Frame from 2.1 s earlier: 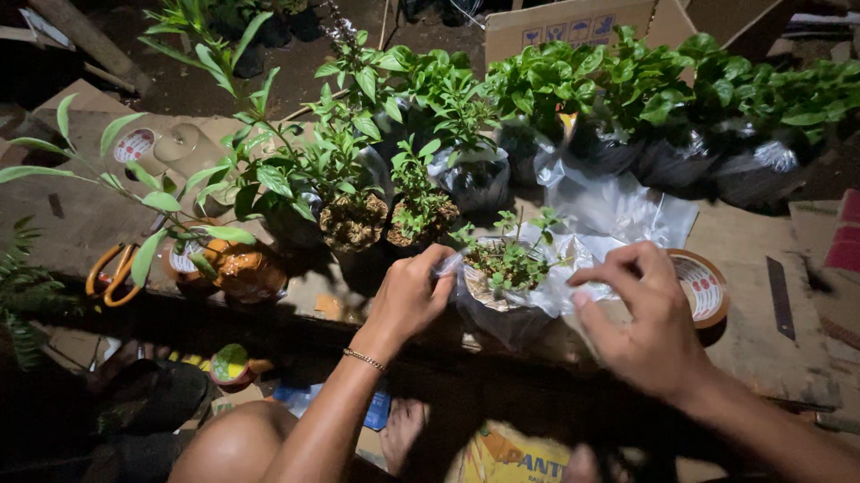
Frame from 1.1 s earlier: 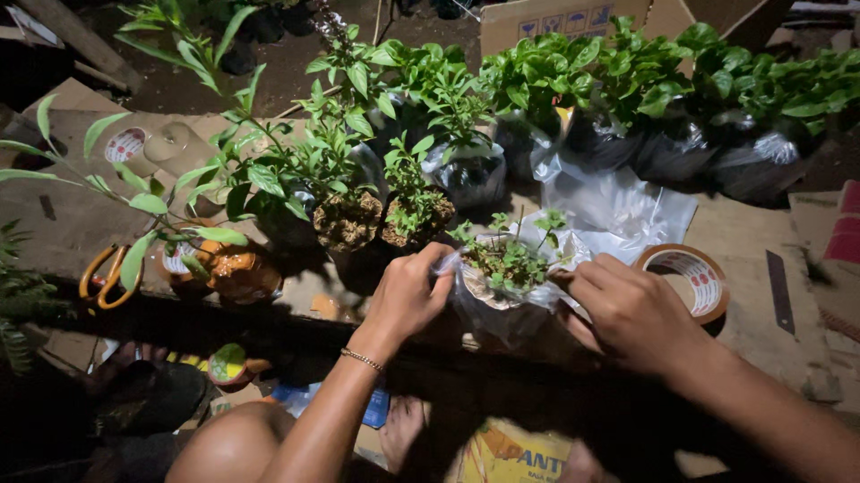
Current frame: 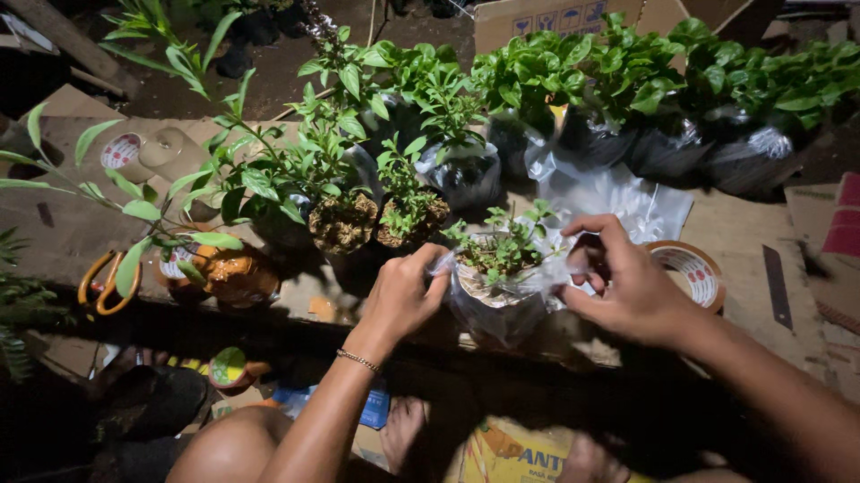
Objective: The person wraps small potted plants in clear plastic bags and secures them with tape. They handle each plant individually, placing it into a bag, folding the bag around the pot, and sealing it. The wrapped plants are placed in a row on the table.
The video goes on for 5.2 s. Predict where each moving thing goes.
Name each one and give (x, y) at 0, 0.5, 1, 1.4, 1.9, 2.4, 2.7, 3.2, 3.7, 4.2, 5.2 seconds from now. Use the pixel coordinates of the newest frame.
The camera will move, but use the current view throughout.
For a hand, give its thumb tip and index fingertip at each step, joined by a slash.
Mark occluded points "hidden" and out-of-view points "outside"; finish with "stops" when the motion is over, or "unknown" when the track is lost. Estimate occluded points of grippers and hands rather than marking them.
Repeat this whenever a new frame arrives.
left hand: (446, 268)/(445, 256) (424, 282)/(427, 255) (456, 287)/(450, 281) (433, 279)/(429, 263) (434, 263)/(430, 244) (437, 266)/(433, 249) (440, 279)/(424, 220) (449, 287)/(420, 224) (450, 287)/(424, 224) (451, 286)/(426, 219) (457, 287)/(431, 238)
right hand: (565, 294)/(561, 229) (554, 278)/(557, 276) (550, 264)/(539, 267) (556, 249)/(558, 224) (566, 293)/(564, 278) (525, 333)/(536, 295) (582, 316)/(565, 289) (546, 309)/(563, 241) (558, 271)/(568, 259) (584, 302)/(562, 279) (547, 270)/(535, 283)

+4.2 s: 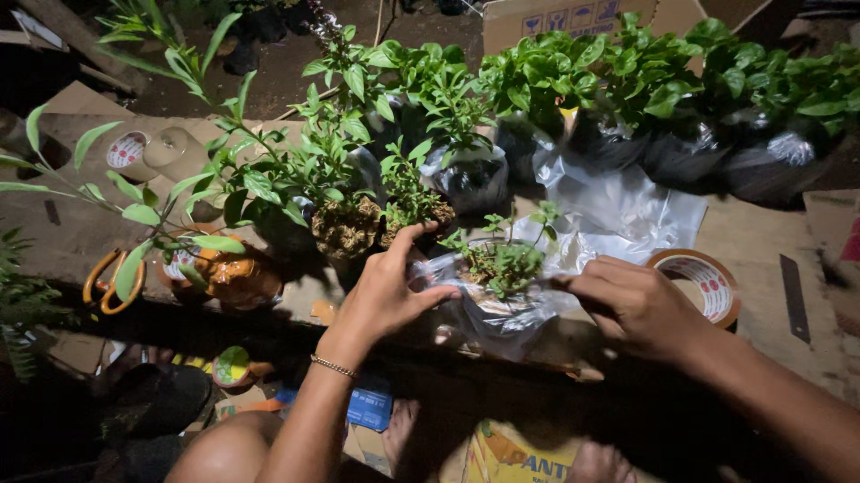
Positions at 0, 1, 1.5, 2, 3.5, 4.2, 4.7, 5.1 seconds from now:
small potted herb in a clear plastic bag: (501, 286) (499, 282) (521, 285) (520, 284) (505, 252) (499, 256) (508, 249) (521, 247)
left hand: (456, 292)/(431, 223) (461, 292)/(436, 242) (490, 340)/(482, 338) (535, 337)/(565, 328) (488, 291)/(475, 260) (461, 269)/(452, 279) (477, 271)/(476, 259) (522, 297)/(513, 271)
right hand: (592, 310)/(570, 286) (554, 275)/(541, 289) (548, 224)/(554, 258) (538, 215)/(534, 239) (548, 260)/(534, 265) (536, 262)/(524, 265) (526, 265)/(538, 267) (541, 311)/(535, 279)

